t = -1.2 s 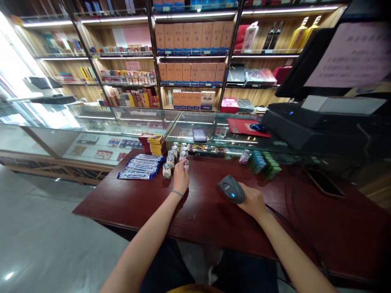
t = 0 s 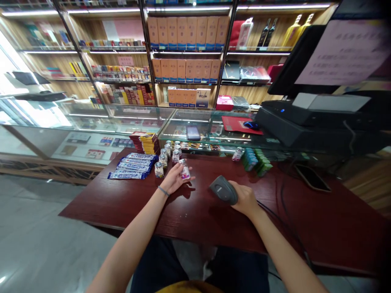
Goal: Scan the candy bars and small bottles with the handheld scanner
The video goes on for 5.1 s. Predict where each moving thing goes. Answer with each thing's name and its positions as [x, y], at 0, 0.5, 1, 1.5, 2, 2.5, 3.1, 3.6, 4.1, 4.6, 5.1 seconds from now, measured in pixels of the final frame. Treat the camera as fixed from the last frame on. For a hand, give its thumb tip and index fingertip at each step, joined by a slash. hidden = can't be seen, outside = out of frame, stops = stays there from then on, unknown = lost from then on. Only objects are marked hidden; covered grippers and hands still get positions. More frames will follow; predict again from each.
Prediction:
gray handheld barcode scanner: [224, 190] [241, 181] [271, 175] [275, 177] [272, 176] [252, 176] [217, 189] [217, 189] [224, 186] [220, 189] [238, 180]
small clear bottle with pink candy: [185, 171] [197, 168] [234, 156] [239, 156] stops
small clear bottle with multicolored candy: [159, 170] [159, 170] [159, 170] [159, 170] [159, 170] [159, 170] [159, 170] [160, 167] [196, 161] [196, 162] [202, 160]
left hand: [184, 166]/[186, 161] [201, 166]/[201, 162] [238, 161]/[237, 153] [242, 161]/[240, 155] [241, 164]/[237, 153] [213, 170]/[209, 158] [158, 170]/[146, 161] [167, 172]/[159, 161] [194, 161]/[194, 153] [195, 162]/[195, 155] [205, 161]/[199, 149]
right hand: [230, 194]/[226, 183] [243, 186]/[245, 176] [267, 179]/[275, 174] [269, 179]/[280, 171] [268, 179]/[276, 172] [248, 180]/[254, 177] [223, 193]/[220, 185] [223, 193]/[221, 185] [229, 190]/[225, 181] [227, 194]/[223, 185] [240, 185]/[242, 177]

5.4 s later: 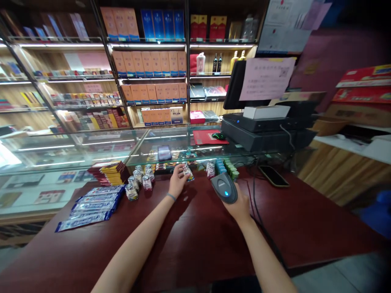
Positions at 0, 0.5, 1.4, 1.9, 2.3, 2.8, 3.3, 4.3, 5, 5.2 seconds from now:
gray handheld barcode scanner: [224, 188] [235, 186] [230, 186] [216, 188] [200, 196] [197, 201] [186, 218] [192, 209] [229, 186] [233, 185]
small clear bottle with multicolored candy: [188, 173] [202, 167] stops
small clear bottle with pink candy: [147, 183] [147, 183] [147, 183] [147, 183] [147, 183] [150, 186] [160, 193] [154, 193] [202, 177] [211, 173]
left hand: [190, 174]/[185, 166] [204, 170]/[200, 163] [203, 176]/[195, 164] [156, 185]/[151, 179] [153, 187]/[143, 176] [153, 189]/[150, 180] [157, 190]/[158, 180] [152, 189]/[155, 186] [204, 182]/[201, 171] [212, 179]/[209, 170]
right hand: [224, 192]/[227, 185] [231, 189]/[237, 181] [228, 190]/[233, 183] [213, 193]/[220, 186] [203, 200]/[204, 192] [201, 205]/[199, 196] [195, 219]/[188, 205] [200, 212]/[195, 201] [229, 191]/[232, 184] [233, 189]/[237, 182]

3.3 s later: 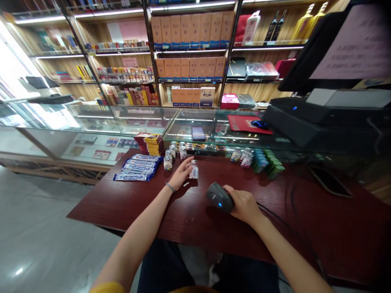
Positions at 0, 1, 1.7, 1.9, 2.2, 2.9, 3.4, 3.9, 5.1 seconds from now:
gray handheld barcode scanner: [220, 198] [228, 192] [274, 179] [280, 179] [287, 178] [284, 178] [255, 179] [227, 191] [221, 197]
small clear bottle with pink candy: [194, 170] [190, 169] [239, 164] [248, 161] [251, 162] stops
small clear bottle with multicolored candy: [168, 163] [168, 163] [168, 163] [168, 163] [168, 163] [168, 163] [168, 163] [168, 160] [186, 170]
left hand: [193, 167]/[193, 157] [189, 164]/[191, 163] [241, 169]/[239, 158] [249, 168]/[247, 158] [252, 169]/[249, 160] [250, 174]/[241, 159] [188, 162]/[184, 155] [176, 167]/[167, 155] [185, 170]/[184, 159]
right hand: [229, 201]/[223, 187] [236, 196]/[232, 185] [274, 184]/[280, 177] [278, 183]/[286, 177] [283, 182]/[292, 178] [280, 181]/[289, 178] [253, 185]/[259, 178] [232, 195]/[229, 185] [229, 200]/[224, 189]

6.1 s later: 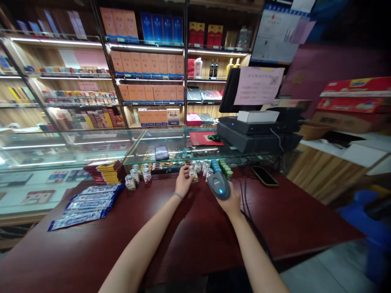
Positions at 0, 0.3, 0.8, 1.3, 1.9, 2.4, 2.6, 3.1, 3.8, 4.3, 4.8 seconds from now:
gray handheld barcode scanner: [219, 186] [224, 185] [223, 186] [215, 188] [196, 198] [197, 198] [199, 198] [186, 212] [205, 192] [233, 181] [241, 181]
small clear bottle with pink candy: [147, 175] [147, 175] [147, 175] [147, 175] [147, 175] [147, 178] [151, 179] [159, 185] [160, 189] [199, 180] [213, 181]
left hand: [194, 176]/[189, 167] [198, 175]/[197, 167] [200, 175]/[197, 165] [172, 176]/[167, 168] [154, 180]/[144, 167] [151, 179]/[147, 172] [152, 179]/[149, 171] [156, 184]/[154, 175] [160, 187]/[153, 179] [204, 187]/[199, 178] [215, 185]/[214, 176]
right hand: [217, 190]/[222, 182] [221, 189]/[227, 181] [220, 189]/[226, 181] [215, 192]/[218, 184] [200, 202]/[198, 193] [200, 201]/[199, 191] [201, 201]/[201, 191] [194, 213]/[188, 203] [208, 196]/[209, 188] [230, 186]/[237, 181] [237, 186]/[245, 181]

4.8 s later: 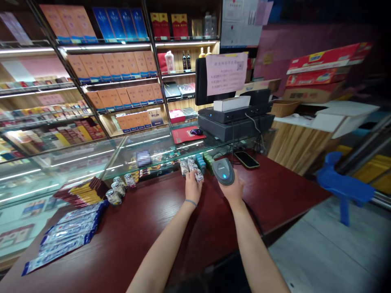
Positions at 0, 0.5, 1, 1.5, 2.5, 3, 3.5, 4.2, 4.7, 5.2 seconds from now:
gray handheld barcode scanner: [223, 171] [223, 172] [209, 176] [175, 204] [171, 222] [171, 221] [176, 207] [209, 179] [210, 178] [206, 181]
small clear bottle with multicolored candy: [114, 198] [114, 198] [114, 198] [117, 195] [137, 201] [136, 202] [137, 201] [184, 175] [187, 175] [187, 176]
left hand: [201, 180]/[198, 171] [201, 181]/[198, 170] [142, 190]/[137, 184] [122, 199]/[107, 190] [132, 202]/[132, 191] [141, 205]/[134, 196] [141, 209]/[136, 193] [186, 180]/[181, 170] [190, 180]/[184, 170] [177, 181]/[168, 171]
right hand: [220, 177]/[227, 170] [219, 177]/[227, 170] [205, 181]/[212, 176] [181, 206]/[176, 199] [179, 220]/[173, 214] [178, 218]/[172, 211] [182, 208]/[179, 200] [208, 182]/[212, 174] [208, 182]/[213, 174] [206, 184]/[208, 176]

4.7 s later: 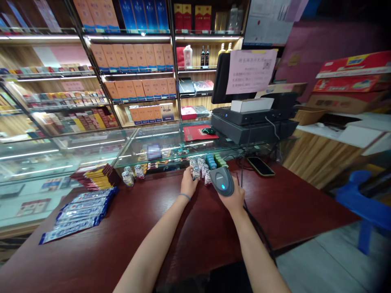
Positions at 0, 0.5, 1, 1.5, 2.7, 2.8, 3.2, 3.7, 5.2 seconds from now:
gray handheld barcode scanner: [222, 181] [217, 183] [195, 196] [191, 201] [180, 214] [180, 213] [186, 205] [214, 183] [198, 185]
small clear bottle with multicolored candy: [128, 179] [128, 179] [128, 179] [129, 180] [147, 187] [147, 188] [137, 190] [174, 183] hidden
left hand: [198, 179]/[193, 168] [186, 179]/[178, 168] [130, 182]/[121, 174] [132, 183]/[126, 175] [143, 187]/[143, 175] [141, 187]/[141, 176] [137, 187]/[136, 176] [178, 186]/[173, 172] [153, 176]/[144, 169]
right hand: [219, 185]/[225, 176] [216, 187]/[220, 178] [200, 198]/[197, 188] [197, 203]/[192, 194] [188, 214]/[182, 205] [188, 213]/[182, 204] [191, 206]/[188, 197] [212, 188]/[217, 179] [200, 189]/[202, 181]

